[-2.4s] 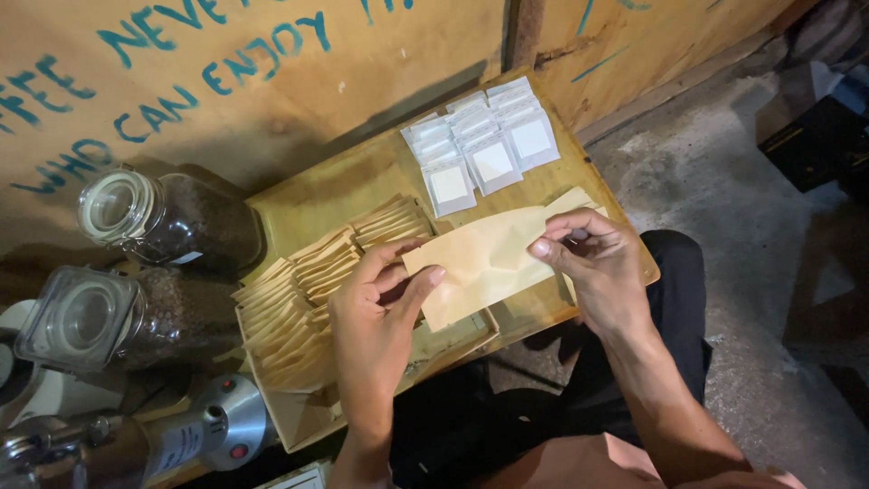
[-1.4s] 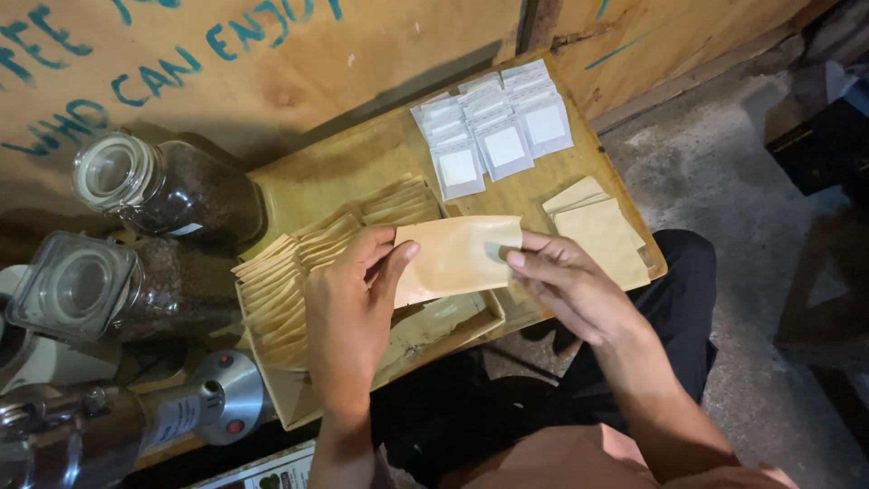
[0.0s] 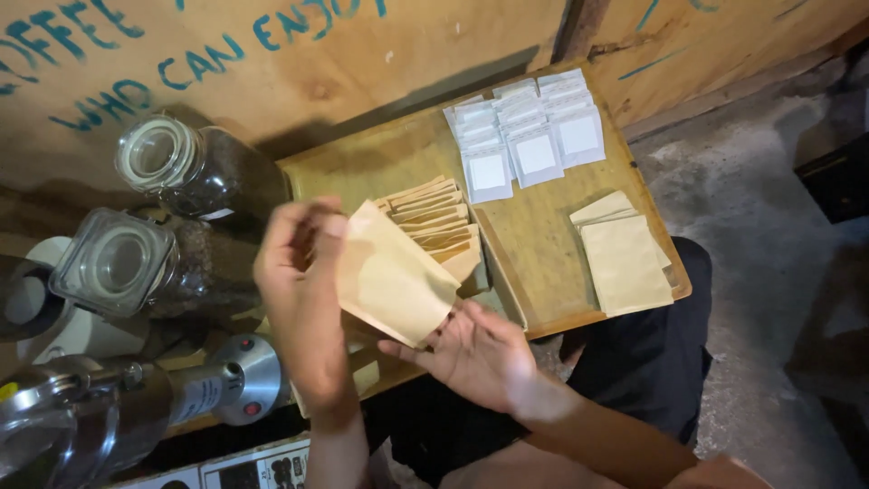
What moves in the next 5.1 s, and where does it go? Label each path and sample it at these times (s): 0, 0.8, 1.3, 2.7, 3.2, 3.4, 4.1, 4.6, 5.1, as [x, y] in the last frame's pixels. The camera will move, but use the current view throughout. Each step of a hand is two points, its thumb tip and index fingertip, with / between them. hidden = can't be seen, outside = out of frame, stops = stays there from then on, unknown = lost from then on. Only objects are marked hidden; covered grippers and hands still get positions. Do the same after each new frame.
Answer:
kraft paper pouch: [394, 276] [343, 279] [312, 274] [348, 253] [388, 256] [399, 261] [419, 239] [418, 236] [419, 244]
white drip coffee sachet: [535, 156] [535, 156] [535, 156] [526, 167] [529, 189] [536, 199] [534, 215] [504, 245] [493, 265]
left hand: [342, 229]/[343, 204] [362, 245]/[298, 188] [360, 251]/[259, 186] [291, 217]/[313, 201] [314, 213]/[349, 218] [321, 211]/[355, 224] [337, 203]/[374, 220] [339, 196]/[378, 209] [346, 204]/[382, 213]
right hand: [467, 304]/[410, 279] [393, 403]/[360, 300] [411, 406]/[394, 337] [519, 191]/[559, 156] [541, 187]/[548, 184] [553, 198]/[558, 183] [539, 235]/[560, 210] [515, 256]/[528, 250] [510, 270]/[507, 276]

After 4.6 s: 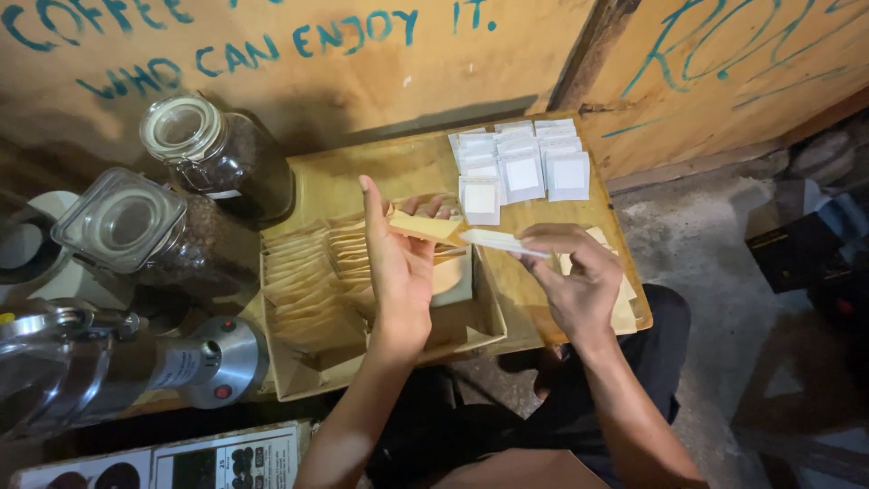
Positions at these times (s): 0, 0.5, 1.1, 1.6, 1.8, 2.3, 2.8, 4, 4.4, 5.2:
kraft paper pouch: [425, 227] [425, 234] [424, 240] [432, 243] [435, 251] [429, 249] [432, 251] [431, 238] [435, 242] [441, 246]
white drip coffee sachet: [502, 243] [494, 256] [485, 293] [489, 294] [484, 299] [479, 296] [474, 296] hidden hidden hidden
left hand: [362, 177]/[389, 200] [367, 185]/[392, 204] [367, 206]/[393, 181] [395, 217]/[403, 178] [389, 219]/[408, 186] [376, 219]/[404, 185] [379, 220]/[401, 186] [401, 215]/[391, 173] [396, 219]/[393, 181] [405, 216]/[423, 179]
right hand: [511, 253]/[524, 248] [508, 261]/[505, 264] [488, 312]/[484, 307] [484, 317]/[477, 309] [485, 308]/[487, 300] [484, 306]/[480, 296] [474, 298]/[472, 285] [497, 284]/[481, 265] [501, 291]/[482, 272] [492, 303]/[471, 295]

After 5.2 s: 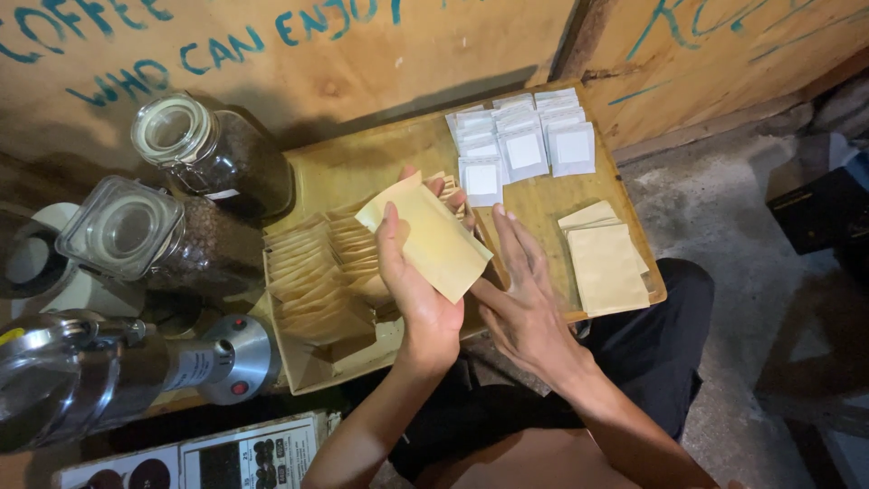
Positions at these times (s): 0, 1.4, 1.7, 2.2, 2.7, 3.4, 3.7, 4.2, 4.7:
kraft paper pouch: [428, 236] [453, 234] [477, 238] [485, 240] [459, 242] [481, 254] [451, 262] [480, 239] [430, 257]
left hand: [387, 208]/[406, 169] [429, 204]/[453, 193] [430, 203]/[465, 196] [482, 242]/[462, 244] [429, 228]/[423, 257] [441, 221]/[433, 246] [451, 224]/[469, 187] [479, 231]/[459, 252] [415, 233]/[420, 217]
right hand: [483, 291]/[462, 285] [492, 276]/[501, 275] [478, 250]/[482, 228] [483, 239]/[503, 243] [495, 217]/[493, 221] [506, 232]/[479, 223] [470, 256]/[467, 250] [475, 232]/[485, 228] [459, 253]/[464, 243]

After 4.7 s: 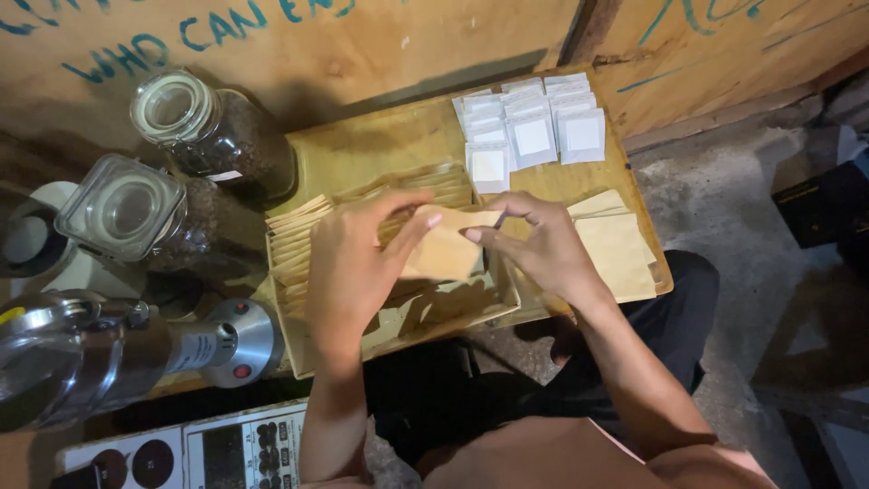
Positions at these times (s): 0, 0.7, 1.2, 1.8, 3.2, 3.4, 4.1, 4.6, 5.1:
kraft paper pouch: [445, 244] [445, 247] [466, 247] stops
kraft paper pouch: [616, 255] [616, 255] [616, 255] [616, 255] [616, 255] [616, 255] [609, 232] [619, 230] [645, 206]
left hand: [429, 219]/[434, 203] [440, 220]/[424, 184] [455, 221]/[436, 186] [465, 221]/[447, 184] [492, 230]/[468, 194] [489, 231]/[470, 194] [506, 240]/[483, 198] [493, 235]/[486, 198] [515, 231]/[501, 195]
right hand: [472, 241]/[477, 231] [477, 253]/[468, 230] [421, 315]/[432, 313] [426, 314]/[425, 308] [583, 264]/[619, 189] [567, 251]/[603, 184] [560, 224]/[575, 196] [608, 247]/[634, 223] [645, 222]/[645, 220]

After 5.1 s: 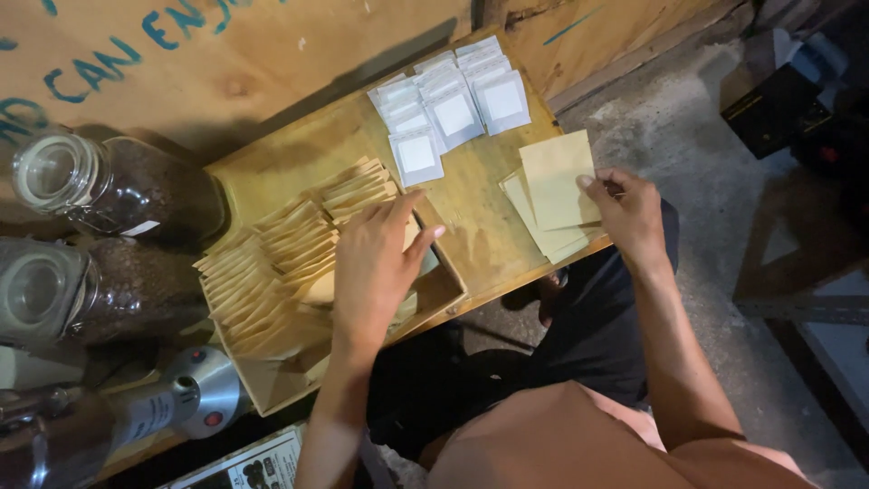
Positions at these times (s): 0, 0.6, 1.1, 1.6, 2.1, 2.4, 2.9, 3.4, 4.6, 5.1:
kraft paper pouch: [559, 179] [450, 220] [396, 208] [394, 207] [402, 206] [403, 207] [406, 205] [412, 212] [431, 214] [431, 226]
left hand: [443, 228]/[422, 193] [416, 197]/[428, 220] [360, 186]/[371, 193] [382, 197]/[379, 190] [380, 199]/[380, 193] [385, 200]/[384, 190] [381, 203]/[381, 191] [379, 202]/[384, 196] [397, 212]/[398, 214] [389, 213]/[396, 219]
right hand: [585, 183]/[585, 181] [472, 232]/[482, 228] [453, 188]/[473, 181] [450, 179]/[482, 167] [455, 177]/[492, 156] [458, 177]/[493, 161] [471, 185]/[479, 180] [474, 195]/[474, 207] [513, 192]/[491, 188] [516, 192]/[505, 208]

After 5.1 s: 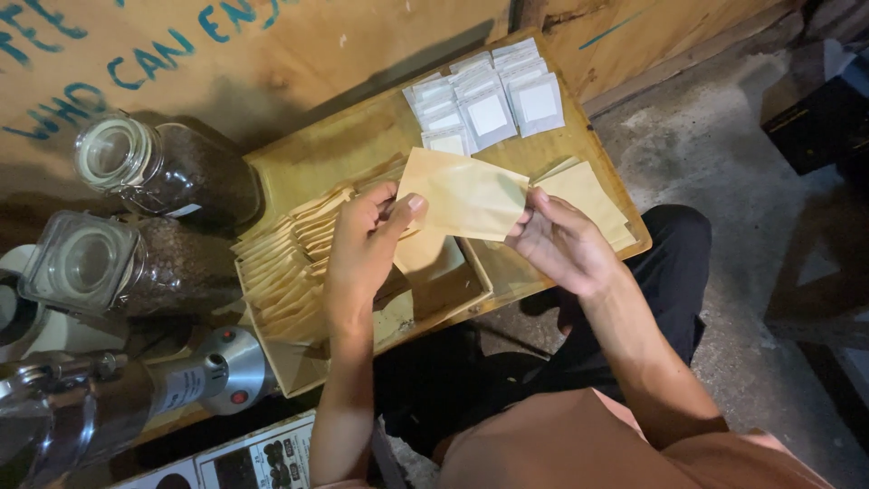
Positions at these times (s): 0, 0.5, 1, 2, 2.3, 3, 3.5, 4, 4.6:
kraft paper pouch: [462, 196] [439, 200] [425, 204] [353, 209] [351, 211] [357, 203] [288, 208] [335, 203] [361, 204]
left hand: [416, 201]/[421, 207] [389, 200]/[395, 214] [368, 207]/[368, 218] [286, 167]/[311, 123] [245, 193]/[313, 127] [382, 200]/[325, 124] [334, 196]/[204, 144] [293, 190]/[282, 151] [301, 175]/[341, 166]
right hand: [539, 189]/[528, 203] [527, 194]/[472, 205] [523, 184]/[441, 187] [359, 339]/[351, 230] [366, 349]/[358, 237] [388, 337]/[366, 217] [451, 233]/[441, 241] [461, 183]/[482, 155] [450, 182]/[480, 145]

